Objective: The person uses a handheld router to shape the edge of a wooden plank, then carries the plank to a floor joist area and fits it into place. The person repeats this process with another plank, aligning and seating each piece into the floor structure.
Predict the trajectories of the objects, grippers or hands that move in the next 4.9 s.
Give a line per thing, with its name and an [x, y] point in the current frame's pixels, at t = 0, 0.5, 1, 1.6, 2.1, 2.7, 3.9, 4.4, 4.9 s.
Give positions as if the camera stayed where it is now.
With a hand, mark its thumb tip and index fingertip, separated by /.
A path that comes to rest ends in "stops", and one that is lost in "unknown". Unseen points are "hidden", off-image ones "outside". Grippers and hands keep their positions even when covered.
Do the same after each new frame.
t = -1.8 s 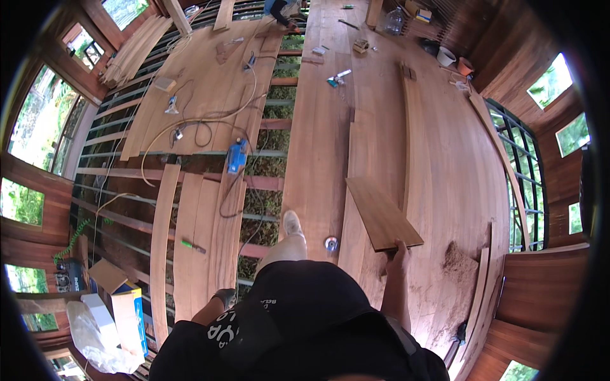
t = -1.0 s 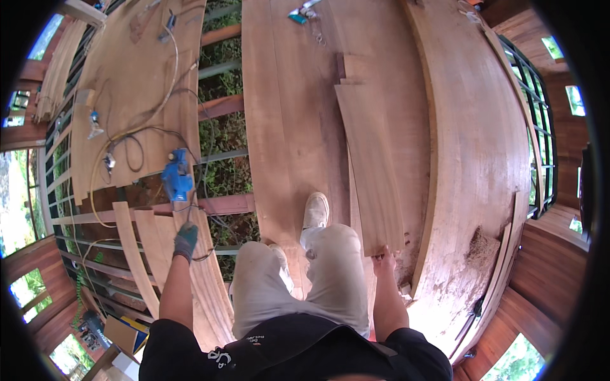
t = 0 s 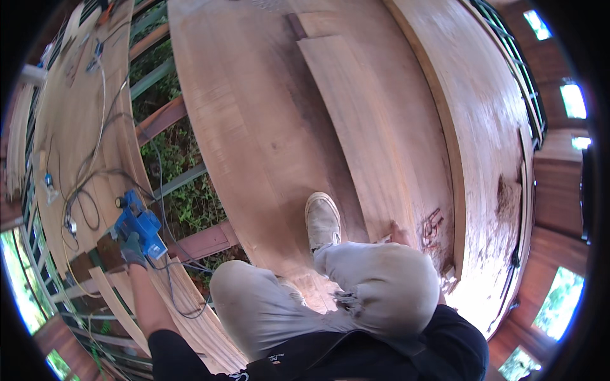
short wooden plank: [367, 133] [359, 122] stops
blue electric planer: [138, 227] [206, 158] [406, 170] [423, 238] [394, 195] [391, 188] [391, 202] stops
black power cord with plug: [181, 310] [257, 281] [341, 239] [321, 228] [260, 175] [200, 262] [232, 183] stops
left hand: [135, 232]/[127, 227] [205, 183]/[197, 166] [340, 241]/[343, 222] [298, 240]/[297, 231] [235, 180]/[236, 179] [123, 244]/[132, 237] [280, 319]/[273, 304] [189, 346]/[195, 350] [166, 365]/[169, 361]
right hand: [415, 244]/[416, 248] [236, 190]/[244, 147] [425, 162]/[426, 150] [434, 236]/[438, 231] [409, 191]/[412, 180] [404, 189]/[407, 180] [430, 248]/[433, 244] [413, 221]/[418, 220] [148, 251]/[158, 240]

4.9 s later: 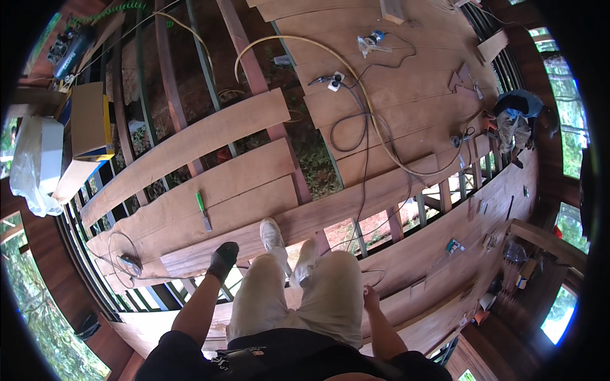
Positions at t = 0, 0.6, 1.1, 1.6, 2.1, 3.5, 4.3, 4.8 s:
black power cord with plug: [362, 210] [362, 210] [362, 187] [357, 132] [361, 126] [362, 128] [364, 136] [346, 236]
left hand: [238, 249]/[239, 247] [323, 113]/[316, 111] [333, 98]/[328, 98] [330, 108]/[322, 98] [331, 110]/[325, 107] [333, 105]/[335, 110] [333, 108]/[334, 109] [326, 117]/[327, 115]
right hand: [361, 290]/[361, 289] [337, 93]/[342, 91] [333, 99]/[336, 107] [341, 112]/[344, 115] [345, 103]/[347, 106] [343, 97]/[347, 102] [341, 103]/[343, 105] [343, 101]/[346, 101]

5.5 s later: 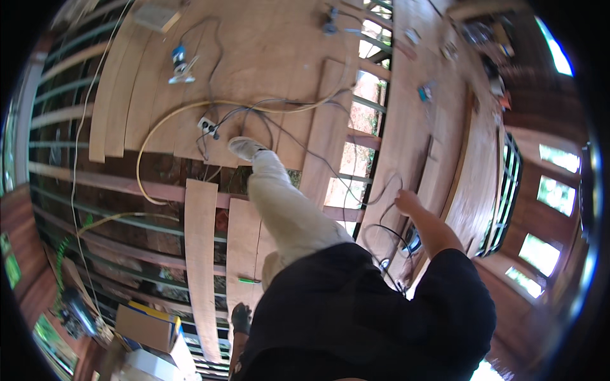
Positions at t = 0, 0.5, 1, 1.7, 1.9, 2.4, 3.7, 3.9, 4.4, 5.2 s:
short wooden plank: [426, 195] [426, 195] [426, 195] [415, 210] [415, 211] [416, 212] [423, 199] [423, 192] [427, 185] [424, 183]
blue electric planer: [413, 243] [413, 243] [413, 243] [412, 246] [408, 258] [405, 252] [418, 228] [420, 220] [424, 208] [430, 186]
left hand: [241, 302]/[243, 300] [184, 299]/[181, 293] [334, 248]/[331, 245] [421, 190]/[425, 181] [421, 190]/[426, 181] [421, 190]/[426, 181] [421, 181]/[423, 172] [418, 170]/[420, 161] [415, 169]/[418, 162] [414, 176]/[414, 165]
right hand: [397, 201]/[398, 199] [386, 278]/[385, 280] [411, 263]/[412, 261] [411, 252]/[413, 249] [407, 265]/[410, 262] [403, 260]/[407, 257] [417, 231]/[419, 229] [420, 223]/[422, 222] [425, 210]/[426, 209] [432, 187]/[433, 187]

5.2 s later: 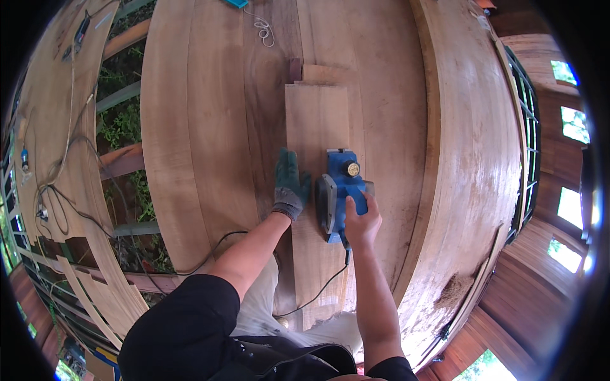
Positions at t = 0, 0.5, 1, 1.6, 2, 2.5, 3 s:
short wooden plank: [317, 195] [321, 201] [325, 191] [320, 192] [321, 177] [321, 195] [321, 195]
blue electric planer: [343, 195] [341, 146] [339, 110] [337, 270] [331, 215] [330, 155] [331, 142]
left hand: [305, 174]/[291, 151] [308, 177]/[296, 152] [307, 174]/[297, 150] [299, 139]/[280, 119] [292, 145]/[284, 123] [251, 148]/[241, 126] [254, 152]/[245, 131]
right hand: [350, 197]/[360, 193] [350, 135]/[362, 137] [351, 94]/[362, 98] [339, 284]/[349, 275] [337, 225]/[348, 217] [340, 148]/[352, 148] [339, 133]/[350, 135]

